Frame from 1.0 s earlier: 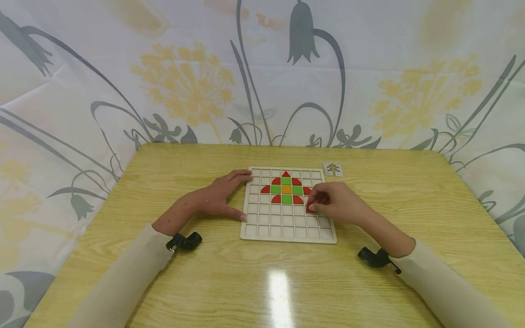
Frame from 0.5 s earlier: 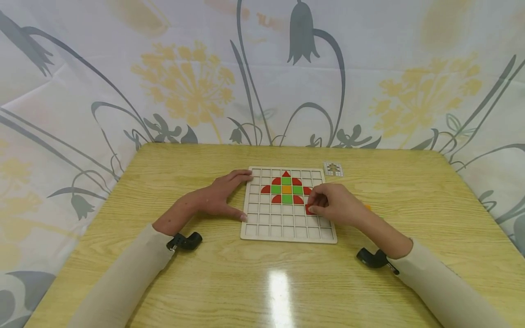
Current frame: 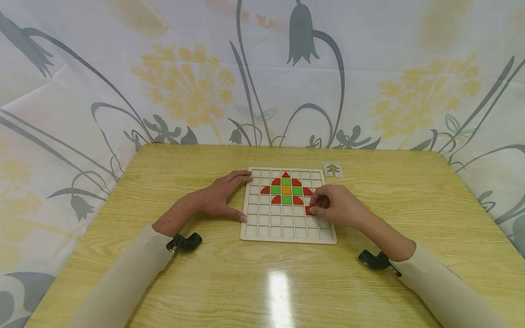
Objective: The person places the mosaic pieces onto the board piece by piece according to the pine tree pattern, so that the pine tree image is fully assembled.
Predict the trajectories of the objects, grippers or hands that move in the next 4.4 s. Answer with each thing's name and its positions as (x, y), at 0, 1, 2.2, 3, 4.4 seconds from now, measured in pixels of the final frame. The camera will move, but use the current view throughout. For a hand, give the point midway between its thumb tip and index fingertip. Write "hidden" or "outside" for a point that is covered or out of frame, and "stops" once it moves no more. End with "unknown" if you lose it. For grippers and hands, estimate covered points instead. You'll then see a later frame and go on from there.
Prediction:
red quarter-circle tile: hidden (367, 222) (365, 221) (364, 221) (323, 213)
right hand: (314, 209) (355, 210) (364, 221) (363, 223) (324, 213)

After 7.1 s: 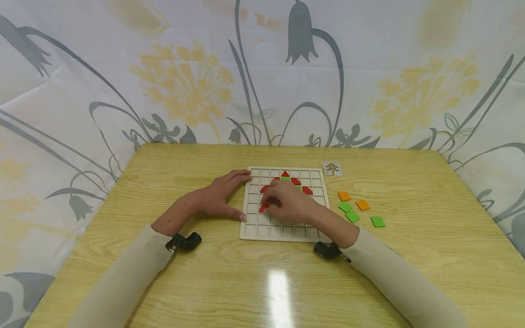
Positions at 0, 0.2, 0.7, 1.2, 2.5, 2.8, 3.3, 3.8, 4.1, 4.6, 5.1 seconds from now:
green square tile: (345, 207) (345, 207) hidden hidden (343, 208) (342, 210) (338, 208) (326, 204) (314, 203) (292, 204) (277, 206)
right hand: (267, 208) (272, 209) (298, 208) (324, 209) (342, 209) (342, 211) (341, 208) (327, 204) (316, 204) (295, 203) (279, 205)

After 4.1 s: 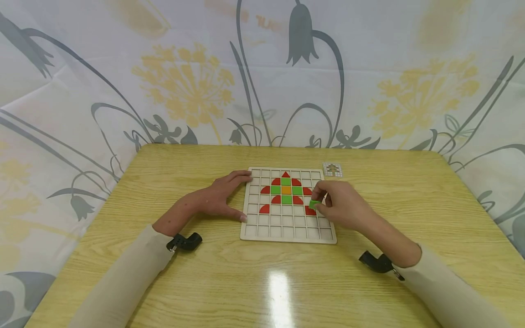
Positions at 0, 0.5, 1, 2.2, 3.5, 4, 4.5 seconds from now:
green square tile: (314, 204) (292, 205) (278, 207) stops
right hand: (316, 204) (295, 204) (280, 205) (279, 209) (344, 208) (352, 215) (352, 216)

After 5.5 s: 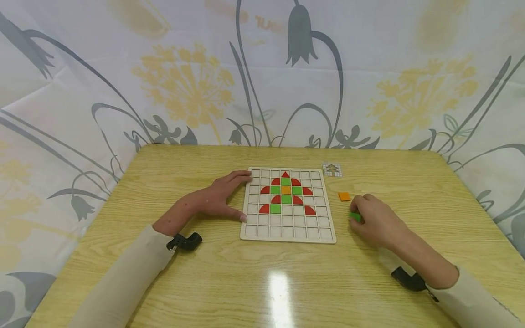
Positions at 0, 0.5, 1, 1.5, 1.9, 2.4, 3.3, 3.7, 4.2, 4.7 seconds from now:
green square tile: (355, 217) (352, 216) (336, 212) (319, 209) (306, 208) (299, 209) stops
right hand: (353, 216) (348, 214) (333, 210) (317, 209) (303, 208) (296, 209) (312, 209) (334, 208) (352, 204) (360, 204)

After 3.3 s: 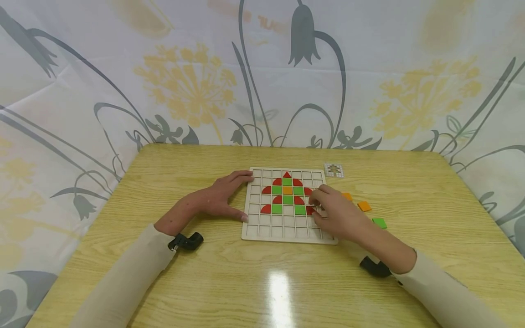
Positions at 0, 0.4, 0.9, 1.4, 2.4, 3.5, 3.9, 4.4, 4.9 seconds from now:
orange square tile: (364, 207) (364, 207) (364, 207) (365, 205) (359, 207) (327, 206) (316, 208) (302, 209) (291, 210)
right hand: (314, 210) (336, 209) (354, 205) (361, 205) (357, 207) (326, 208) (316, 208) (301, 210) (292, 211)

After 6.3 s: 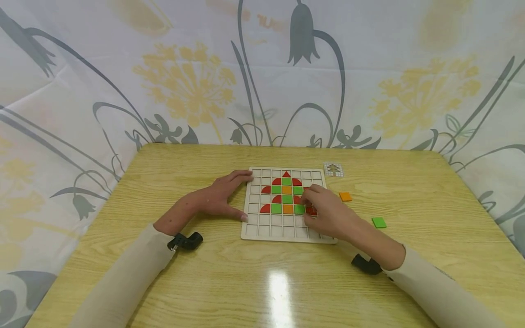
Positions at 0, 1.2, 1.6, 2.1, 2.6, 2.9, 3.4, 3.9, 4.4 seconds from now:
green square tile: (379, 222) hidden (379, 220) (380, 219) (378, 219) (373, 217) (363, 215) (348, 213) (331, 214)
right hand: (305, 210) (362, 212) (371, 218) (375, 218) (372, 218) (369, 217) (359, 213) (345, 213) (329, 214)

